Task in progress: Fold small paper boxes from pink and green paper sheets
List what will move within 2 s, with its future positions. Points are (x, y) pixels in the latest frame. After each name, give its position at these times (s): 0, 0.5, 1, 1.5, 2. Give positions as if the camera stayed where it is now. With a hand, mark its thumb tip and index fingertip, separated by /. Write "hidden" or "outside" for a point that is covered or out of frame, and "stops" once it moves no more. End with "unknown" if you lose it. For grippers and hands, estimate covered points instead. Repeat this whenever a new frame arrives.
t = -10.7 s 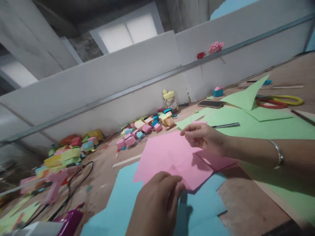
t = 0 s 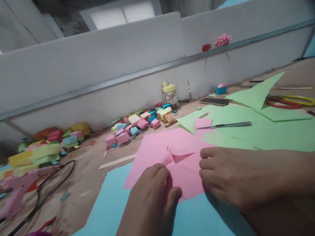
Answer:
left hand: (170, 188)/(172, 193) (169, 183)/(176, 187) (169, 186)/(173, 192) (175, 188)/(175, 195) (173, 188)/(180, 199)
right hand: (216, 192)/(222, 191) (215, 197)/(223, 195) (208, 185)/(216, 189) (199, 175)/(203, 181) (192, 165)/(195, 170)

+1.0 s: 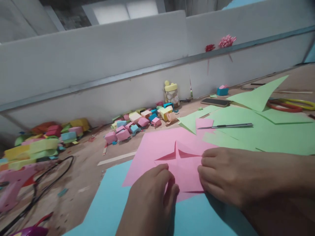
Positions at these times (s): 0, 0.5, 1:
left hand: (170, 184)/(174, 190) (176, 187)/(175, 194) (173, 186)/(180, 198)
right hand: (209, 184)/(217, 188) (200, 174)/(204, 180) (193, 164)/(196, 169)

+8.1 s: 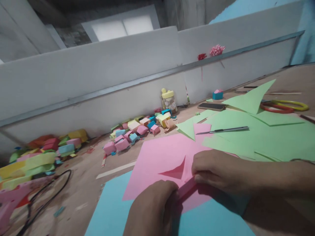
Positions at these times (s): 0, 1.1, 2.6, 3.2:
folded pink origami paper: (181, 180) (183, 178) (178, 179) (175, 170)
left hand: (169, 195)/(173, 207) (176, 188)/(181, 193) (168, 194)/(170, 173) (166, 178)/(160, 165)
right hand: (197, 173)/(203, 182) (192, 177)/(193, 178) (192, 174)/(186, 173) (188, 168)/(182, 151)

